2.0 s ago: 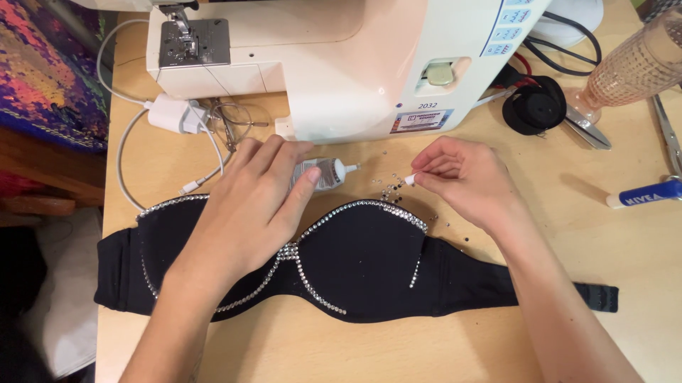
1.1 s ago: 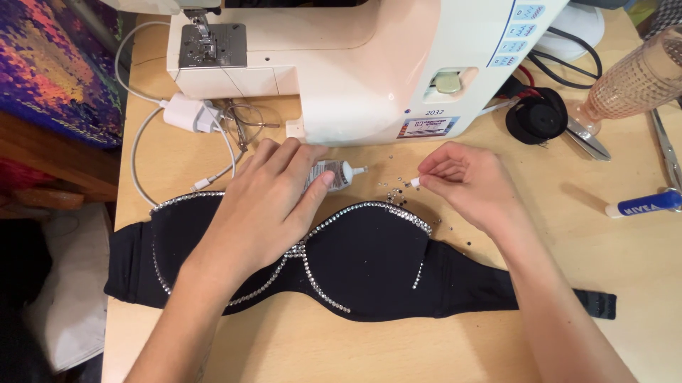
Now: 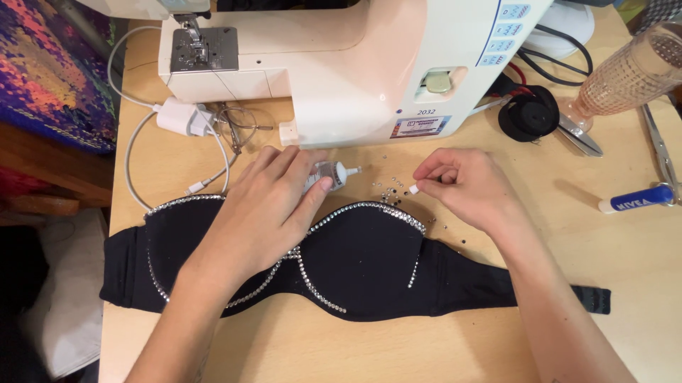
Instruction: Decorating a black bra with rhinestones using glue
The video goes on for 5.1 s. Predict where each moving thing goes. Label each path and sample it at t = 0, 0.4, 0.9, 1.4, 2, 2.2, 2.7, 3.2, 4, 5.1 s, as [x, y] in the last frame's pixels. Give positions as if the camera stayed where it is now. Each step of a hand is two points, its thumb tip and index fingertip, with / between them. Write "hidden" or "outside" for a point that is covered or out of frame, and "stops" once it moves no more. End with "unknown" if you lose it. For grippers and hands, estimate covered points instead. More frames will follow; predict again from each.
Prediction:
black strapless bra with rhinestone trim: [304, 264] [304, 264] [304, 264] [304, 264] [297, 269] [295, 250] [292, 249] [295, 245] stops
small white glue cap with pin: [415, 188] [415, 189] [416, 187] [401, 195] [375, 257] [377, 276] [373, 278] [367, 280] [362, 284] [390, 258]
left hand: [326, 184]/[323, 161] [326, 185]/[324, 163] [330, 183]/[326, 162] [324, 203]/[340, 175] [298, 323]/[328, 277] [305, 319]/[335, 267] [308, 304]/[338, 262] [326, 283]/[342, 271] [322, 301]/[349, 286] [312, 308]/[343, 284]
right hand: [419, 185]/[416, 183] [418, 184]/[416, 181] [419, 180]/[418, 179] [405, 195]/[406, 179] [386, 259]/[392, 253] [379, 280]/[390, 274] [379, 281]/[387, 277] [374, 285]/[380, 281] [374, 284]/[372, 293] [394, 271]/[403, 266]

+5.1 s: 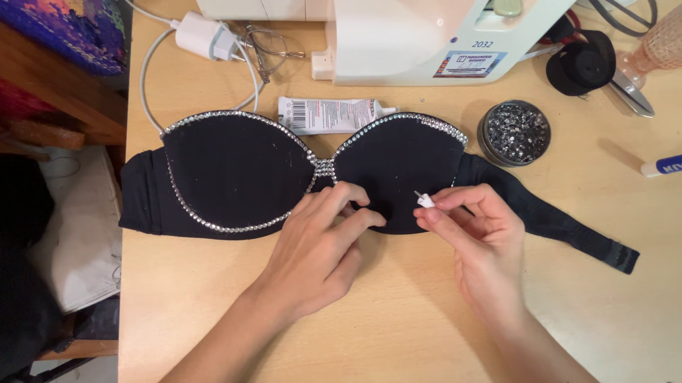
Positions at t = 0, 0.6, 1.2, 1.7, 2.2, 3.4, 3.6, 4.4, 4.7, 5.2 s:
black strapless bra with rhinestone trim: [330, 177] [330, 177] [328, 179] [327, 180] [326, 180] [327, 181] [328, 182] [371, 184] stops
small white glue cap with pin: [426, 201] [421, 201] [390, 210] [389, 212] [388, 211] [383, 215] [381, 219] [477, 107] [452, 99] [450, 103]
left hand: [344, 245]/[378, 223] [333, 235]/[357, 224] [330, 241]/[353, 227] [326, 242]/[353, 227] [324, 242]/[350, 229] [317, 232]/[347, 214] [315, 226]/[348, 202] [390, 140]/[401, 110] [385, 97]/[396, 94] [380, 111]/[384, 89]
right hand: [429, 215]/[441, 210] [427, 207]/[419, 191] [391, 218]/[393, 203] [389, 221]/[393, 211] [387, 219]/[391, 209] [386, 223]/[389, 216] [386, 225]/[390, 220] [475, 121]/[479, 100] [461, 104]/[452, 97] [461, 103]/[448, 101]

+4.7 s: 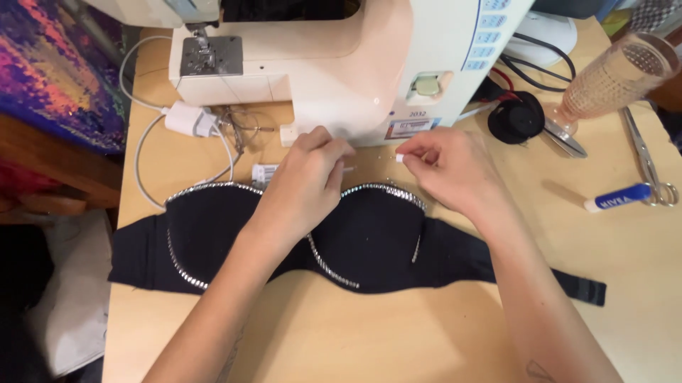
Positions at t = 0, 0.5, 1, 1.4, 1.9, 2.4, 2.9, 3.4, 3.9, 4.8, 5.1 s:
white glue tube: [295, 173] [297, 172] [301, 177] [300, 178] [304, 179] [310, 183] stops
small white glue cap with pin: [401, 157] [399, 161] [409, 186] [402, 187] [389, 183] [377, 184] [377, 181] [379, 182] [380, 183] [392, 192] [392, 199]
left hand: [337, 163]/[349, 158] [337, 173]/[340, 154] [346, 215]/[342, 188] [348, 197]/[358, 191] [300, 214]/[315, 194] [298, 211]/[316, 180] [298, 210]/[311, 186] [297, 211]/[309, 198] [296, 211]/[310, 204] [286, 196]/[292, 206] [263, 193]/[297, 174]
right hand: [408, 162]/[400, 155] [407, 161]/[398, 159] [419, 183]/[412, 191] [413, 188]/[405, 185] [397, 187]/[390, 178] [388, 189]/[380, 182] [389, 188]/[383, 180] [389, 188]/[383, 180] [389, 190]/[383, 181] [397, 194]/[397, 188] [400, 202]/[396, 196]

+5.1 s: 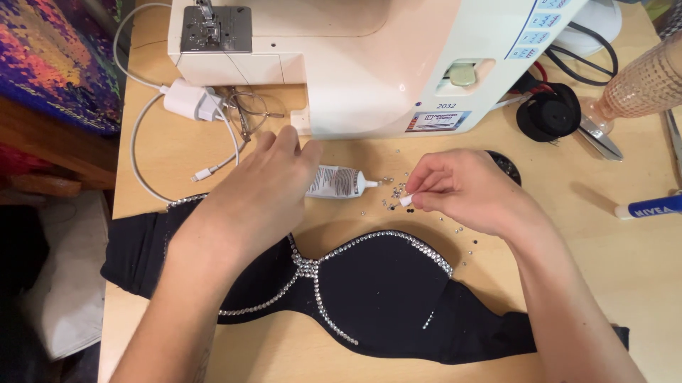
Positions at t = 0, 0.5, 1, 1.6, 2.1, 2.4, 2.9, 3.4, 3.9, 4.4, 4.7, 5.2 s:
black strapless bra with rhinestone trim: [312, 280] [312, 280] [312, 280] [312, 280] [312, 280] [315, 285] [309, 253] [304, 259] [304, 259] [304, 259] [310, 254] [309, 252]
small white glue cap with pin: [406, 200] [403, 203] [404, 200] [402, 199] [376, 235] [383, 239] [393, 239] [384, 264] [382, 267] [386, 278] [390, 281] [388, 294]
left hand: [266, 190]/[304, 169] [283, 210]/[296, 210] [284, 209]/[297, 210] [299, 206]/[309, 191] [283, 309]/[328, 260] [293, 350]/[339, 330] [327, 301]/[346, 252] [336, 310]/[341, 235] [334, 317]/[343, 237] [318, 302]/[337, 246] [304, 312]/[352, 297] [337, 308]/[347, 303]
right hand: [414, 203]/[410, 197] [414, 201]/[410, 203] [413, 196]/[410, 200] [406, 196]/[403, 200] [389, 245]/[382, 230] [389, 251]/[386, 234] [399, 251]/[404, 235] [390, 275]/[397, 267] [391, 274]/[390, 261] [391, 281]/[394, 277] [397, 287]/[397, 279] [393, 300]/[393, 290]

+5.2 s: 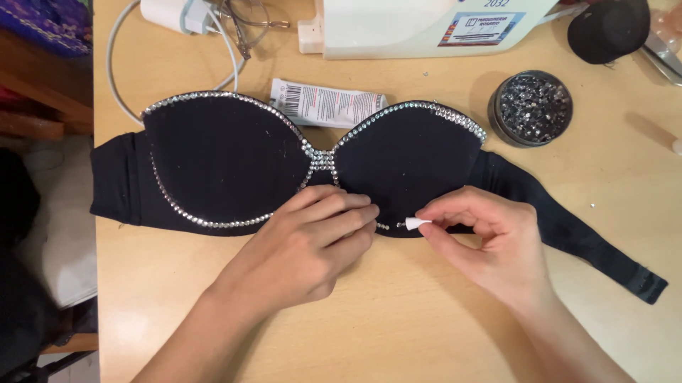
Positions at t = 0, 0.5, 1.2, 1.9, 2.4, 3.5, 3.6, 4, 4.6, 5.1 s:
small white glue cap with pin: [415, 222] [405, 226] [400, 227] [399, 227] [405, 227] [406, 230] [406, 231] [408, 232] [436, 208] [438, 208]
left hand: [361, 234]/[371, 231] [359, 249]/[375, 239] [353, 256]/[386, 227] [345, 275]/[382, 237] stops
right hand: [420, 230]/[421, 218] [414, 228]/[414, 229] [410, 229]/[403, 231] [411, 226]/[405, 229] [408, 233]/[426, 225] [409, 239]/[429, 224] [411, 238]/[429, 224] [416, 239]/[427, 227] [452, 206]/[444, 197] [448, 216]/[456, 214]

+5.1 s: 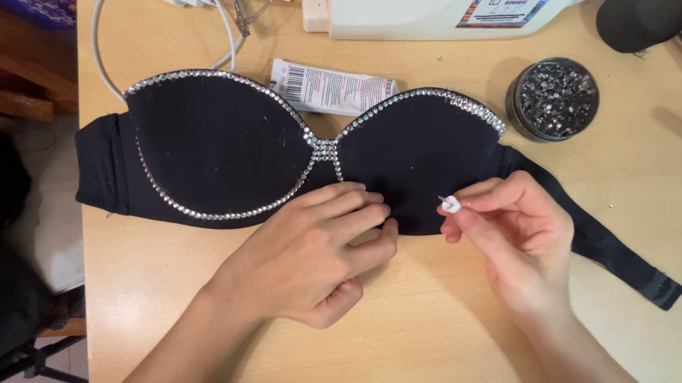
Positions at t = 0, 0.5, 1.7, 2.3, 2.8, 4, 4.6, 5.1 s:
white glue tube: [332, 89] [332, 89] [332, 89] [332, 89] [332, 89] [332, 89] [346, 87] [368, 40]
small white glue cap with pin: [451, 204] [435, 204] [411, 219] [404, 224] [411, 210] [406, 205] [443, 61] [472, 42]
left hand: [354, 276]/[392, 233] [353, 276]/[393, 230] [335, 277]/[373, 242] [333, 277]/[373, 244] [329, 247]/[375, 215] [317, 138]/[332, 102] [348, 112]/[353, 76] [368, 42]/[388, 12]
right hand: [461, 213]/[471, 211] [434, 219]/[438, 200] [409, 230]/[421, 218] [404, 234]/[411, 225] [413, 221]/[422, 210] [403, 219]/[410, 201] [453, 68]/[439, 48] [489, 50]/[482, 33]

